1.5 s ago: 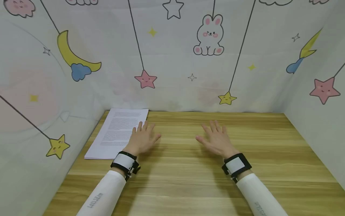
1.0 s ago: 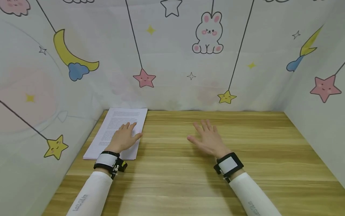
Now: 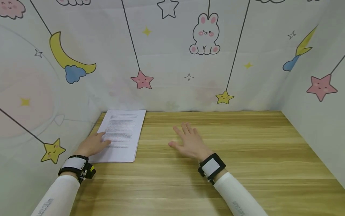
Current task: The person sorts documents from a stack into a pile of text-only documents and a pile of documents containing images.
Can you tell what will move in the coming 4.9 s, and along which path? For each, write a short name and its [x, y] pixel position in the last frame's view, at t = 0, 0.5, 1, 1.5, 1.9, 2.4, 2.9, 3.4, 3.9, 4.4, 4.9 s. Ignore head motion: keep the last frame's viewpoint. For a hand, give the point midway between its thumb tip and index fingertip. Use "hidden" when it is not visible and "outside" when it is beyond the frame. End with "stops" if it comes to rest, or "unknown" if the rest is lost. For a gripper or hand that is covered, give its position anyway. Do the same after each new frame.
printed text sheet: [117, 133] [117, 133] [117, 133] [118, 133] [120, 134] [127, 136] [127, 135] [129, 136] [137, 128] [153, 125] [171, 125]
left hand: [106, 137] [105, 138] [105, 139] [104, 136] [100, 137] [105, 136] [111, 141] [107, 138] [116, 129] [132, 126] [151, 126]
right hand: [169, 134] [153, 139] [147, 143] [144, 146] unknown

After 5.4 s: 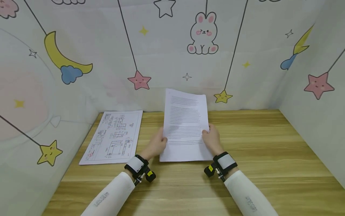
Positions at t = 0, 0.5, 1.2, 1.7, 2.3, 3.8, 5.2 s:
printed text sheet: [186, 126] [199, 127] [218, 131] [224, 133] [227, 134] stops
left hand: [164, 131] [177, 132] [195, 137] [203, 138] [205, 139] [193, 130] [145, 120]
right hand: [201, 127] [216, 128] [234, 130] [240, 132] [245, 135] [222, 127] [182, 127]

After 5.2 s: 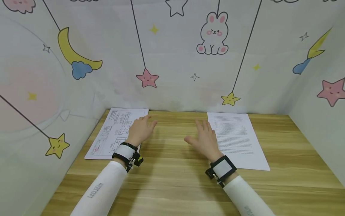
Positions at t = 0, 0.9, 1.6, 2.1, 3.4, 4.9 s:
technical drawing sheet with red stamp: [119, 131] [119, 131] [119, 131] [123, 131] [128, 132] [137, 127]
left hand: [151, 119] [122, 126] [107, 135] [111, 137] [114, 140] [117, 129]
right hand: [187, 128] [169, 136] [162, 140] [161, 141] [163, 142] [166, 137]

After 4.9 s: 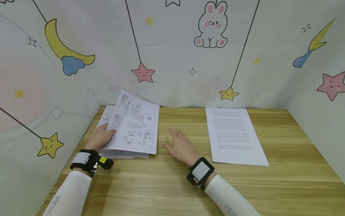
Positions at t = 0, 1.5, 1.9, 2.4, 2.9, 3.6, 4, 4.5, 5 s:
technical drawing sheet with red stamp: [133, 125] [168, 125] [168, 126] [172, 128] [177, 130] [178, 132] stops
left hand: [112, 127] [140, 119] [152, 127] [156, 126] [161, 128] [161, 128] [158, 127] [157, 133] [155, 134]
right hand: [163, 135] [183, 127] [184, 128] [191, 123] [191, 128] [190, 130] [188, 130] [191, 132] [191, 137]

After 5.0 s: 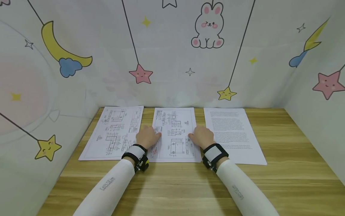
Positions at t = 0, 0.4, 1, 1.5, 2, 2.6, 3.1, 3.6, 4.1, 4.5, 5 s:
technical drawing sheet: [115, 131] [115, 131] [115, 131] [115, 131] [116, 131] [122, 131] stops
left hand: [154, 135] [148, 131] [129, 127] [112, 133] [113, 134] [120, 133] [113, 134] [114, 136] [113, 137] [108, 132] [102, 132]
right hand: [189, 137] [188, 131] [184, 129] [181, 128] [180, 128] [179, 129] stops

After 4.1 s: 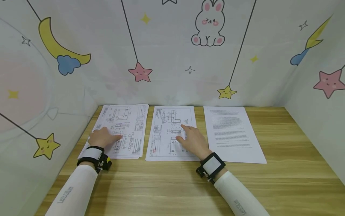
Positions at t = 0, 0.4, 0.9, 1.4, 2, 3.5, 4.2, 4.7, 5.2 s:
technical drawing sheet: [122, 130] [122, 129] [123, 129] [125, 125] [134, 126] [130, 131] [123, 114] [132, 106] [151, 117]
left hand: [113, 136] [107, 130] [101, 130] [103, 127] [115, 126] [111, 125] [101, 109] [110, 103] [128, 110]

